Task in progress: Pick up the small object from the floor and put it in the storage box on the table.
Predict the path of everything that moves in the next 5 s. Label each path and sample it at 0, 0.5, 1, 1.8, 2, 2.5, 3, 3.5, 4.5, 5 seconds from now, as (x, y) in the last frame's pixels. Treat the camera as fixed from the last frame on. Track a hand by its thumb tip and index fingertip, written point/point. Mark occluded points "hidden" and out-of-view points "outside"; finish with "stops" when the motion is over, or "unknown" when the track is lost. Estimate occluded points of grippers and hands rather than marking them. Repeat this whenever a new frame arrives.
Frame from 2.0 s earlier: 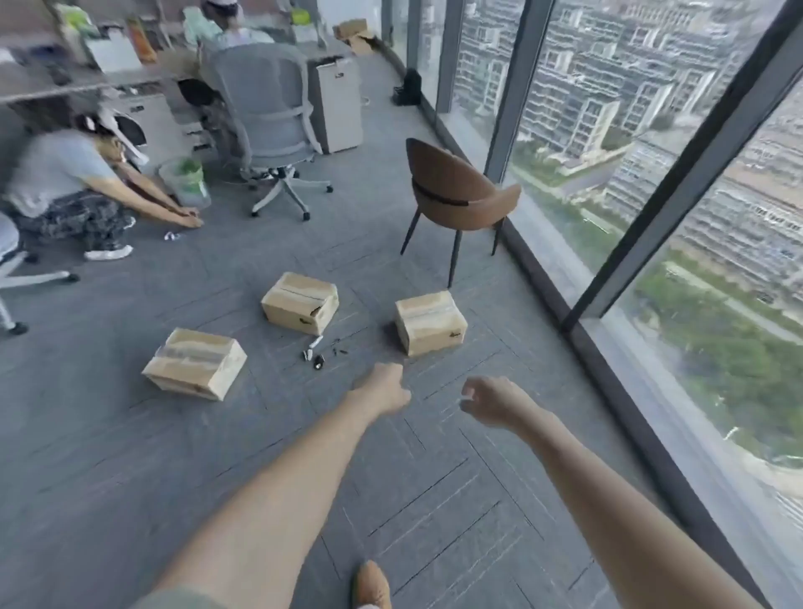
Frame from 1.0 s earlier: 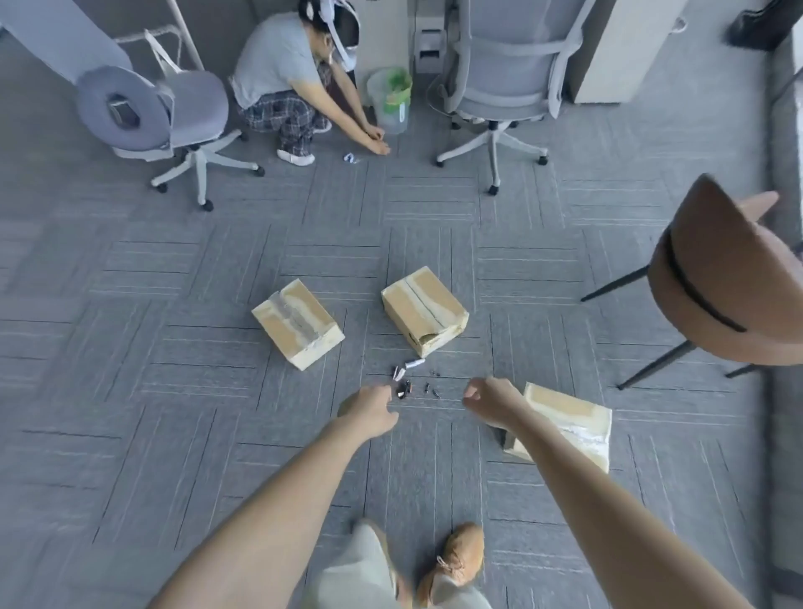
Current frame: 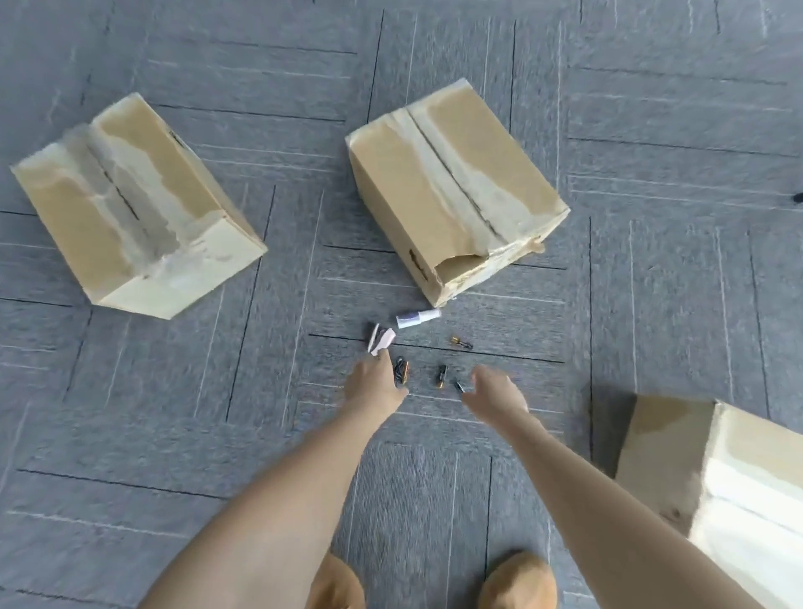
small white and purple bottle: (418, 318) (418, 318) (418, 318) (418, 318) (418, 318) (408, 321) (389, 327) (263, 376) hidden hidden
coiled black cable: (399, 370) (385, 352) (394, 331) (376, 345) (370, 343) (357, 340) (344, 346) (183, 413) hidden hidden
small pink stapler: (380, 339) (380, 339) (378, 345) (374, 355) (368, 353) (357, 351) (346, 357) (198, 435) hidden hidden
bunch of small batteries: (443, 374) (443, 375) (427, 370) (455, 340) (446, 339) (424, 336) (401, 333) (281, 372) hidden hidden
left hand: (405, 389)/(382, 361) (382, 366)/(365, 345) (396, 335)/(378, 320) (370, 369)/(365, 338) (360, 367)/(360, 339) (355, 363)/(348, 337) (344, 370)/(336, 339) (184, 466)/(168, 402) unknown
right hand: (471, 393)/(472, 381) (457, 368)/(456, 374) (423, 360)/(431, 369) (447, 346)/(464, 340) (440, 337)/(452, 348) (420, 327)/(421, 311) (388, 346)/(393, 342) (246, 424)/(283, 415) unknown

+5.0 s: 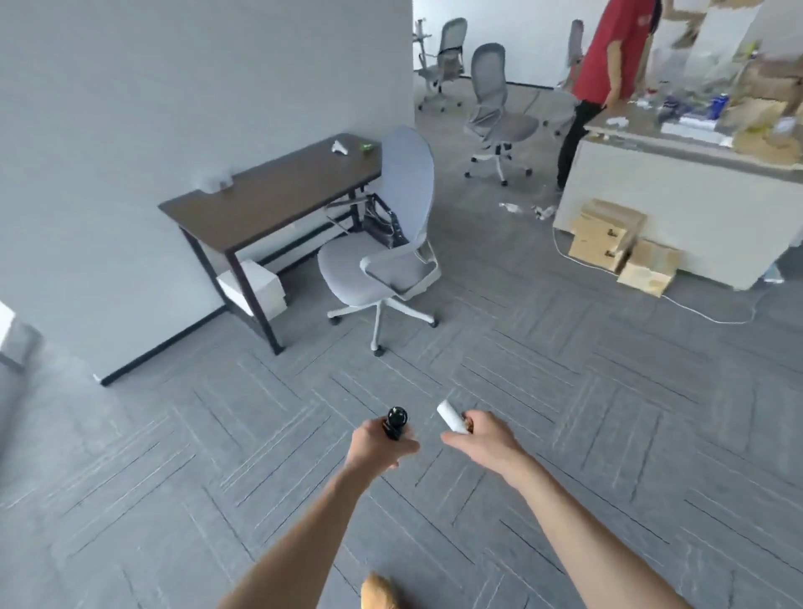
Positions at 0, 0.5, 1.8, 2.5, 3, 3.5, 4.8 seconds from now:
small white and purple bottle: (453, 418) (310, 289) (224, 162) (216, 156) (212, 167) (215, 174) (215, 175)
coiled black cable: (395, 422) (246, 291) (189, 160) (189, 149) (195, 159) stops
bunch of small batteries: (468, 423) (308, 274) (218, 144) (213, 135) (209, 149) (210, 158) (212, 164)
left hand: (415, 450)/(405, 443) (270, 318)/(263, 317) (202, 176)/(201, 181) (201, 163)/(200, 165) (207, 174)/(203, 174) stops
right hand: (441, 437)/(457, 443) (303, 299)/(319, 303) (222, 161)/(231, 167) (216, 152)/(216, 154) (209, 163)/(215, 164) (211, 171)/(214, 174) (219, 177)/(221, 179)

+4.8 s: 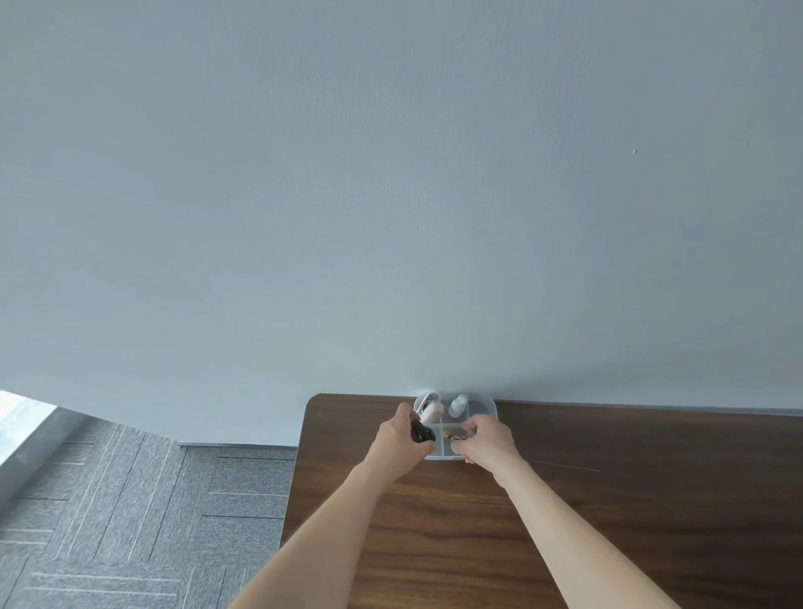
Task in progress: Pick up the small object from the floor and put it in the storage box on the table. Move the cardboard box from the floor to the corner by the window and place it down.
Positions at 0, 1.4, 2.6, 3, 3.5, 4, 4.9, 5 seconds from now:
coiled black cable: (422, 432) (421, 457) hidden hidden hidden hidden hidden hidden
bunch of small batteries: (457, 436) (445, 464) hidden hidden hidden hidden hidden hidden
left hand: (430, 442)/(417, 422) (318, 591)/(313, 569) unknown
right hand: (455, 444)/(461, 428) (357, 548)/(360, 548) unknown

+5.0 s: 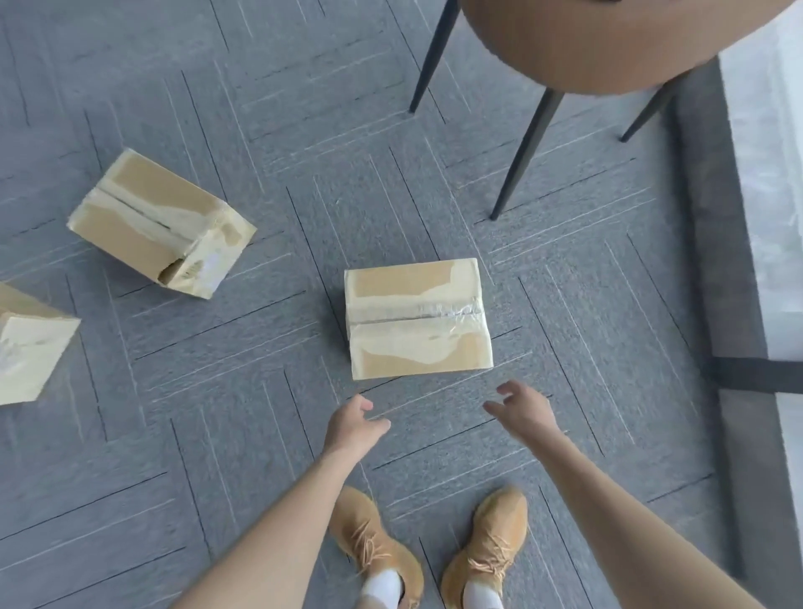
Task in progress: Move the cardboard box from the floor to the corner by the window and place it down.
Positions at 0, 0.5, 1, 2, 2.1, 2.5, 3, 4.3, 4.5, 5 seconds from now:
cardboard box with clear tape: (418, 319) (418, 319) (418, 304) (483, 155) (522, 42) hidden hidden hidden hidden hidden
left hand: (388, 421)/(372, 406) (388, 387)/(351, 373) (391, 366)/(374, 379) (387, 167)/(323, 150) (385, 24)/(294, 34) unknown
right hand: (482, 404)/(498, 392) (457, 380)/(481, 354) (453, 363)/(469, 339) (584, 192)/(613, 149) (699, 54)/outside unknown

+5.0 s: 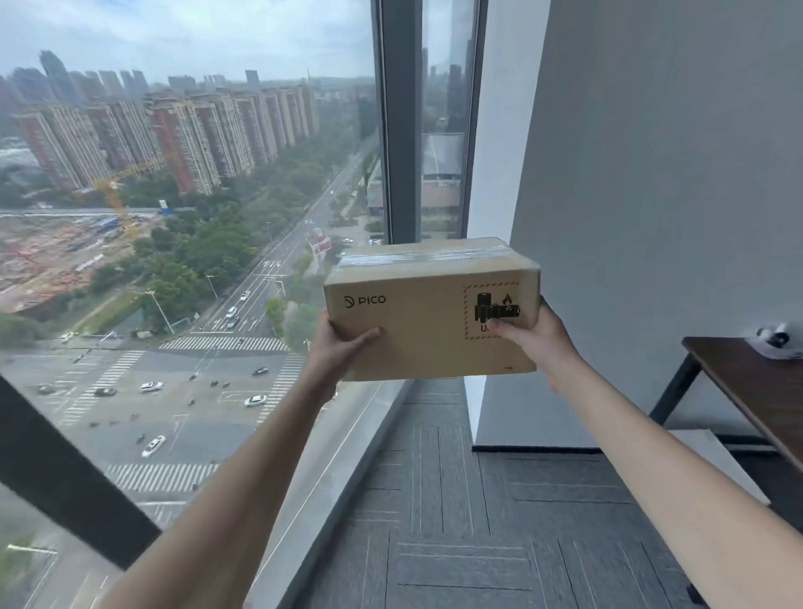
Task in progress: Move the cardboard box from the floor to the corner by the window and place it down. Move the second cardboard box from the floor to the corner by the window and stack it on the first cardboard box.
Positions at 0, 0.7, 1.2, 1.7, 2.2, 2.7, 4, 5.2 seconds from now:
cardboard box with clear tape: (432, 310) (438, 276) (433, 339) (431, 403) (433, 402) (434, 404) (434, 389) (434, 389)
left hand: (381, 333)/(350, 313) (414, 279)/(398, 277) (413, 340)/(401, 340) (415, 403)/(403, 403) (416, 405)/(406, 399) (417, 418)/(407, 411) (421, 417)/(406, 413) (336, 442)/(323, 451)
right hand: (485, 322)/(504, 294) (466, 272)/(476, 260) (454, 337)/(463, 332) (447, 402)/(457, 399) (446, 405)/(454, 400) (446, 418)/(456, 416) (451, 421)/(463, 418) (346, 408)/(341, 412)

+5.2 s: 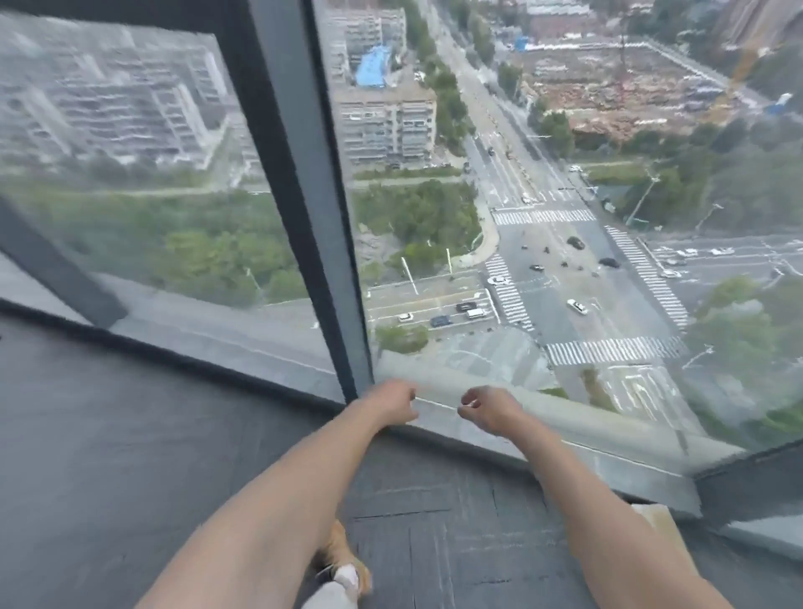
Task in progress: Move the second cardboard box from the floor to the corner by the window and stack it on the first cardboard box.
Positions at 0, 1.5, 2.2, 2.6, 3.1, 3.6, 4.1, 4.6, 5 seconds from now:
left hand: (416, 410)/(412, 398) outside outside unknown
right hand: (461, 410)/(464, 406) outside outside outside outside outside outside outside outside

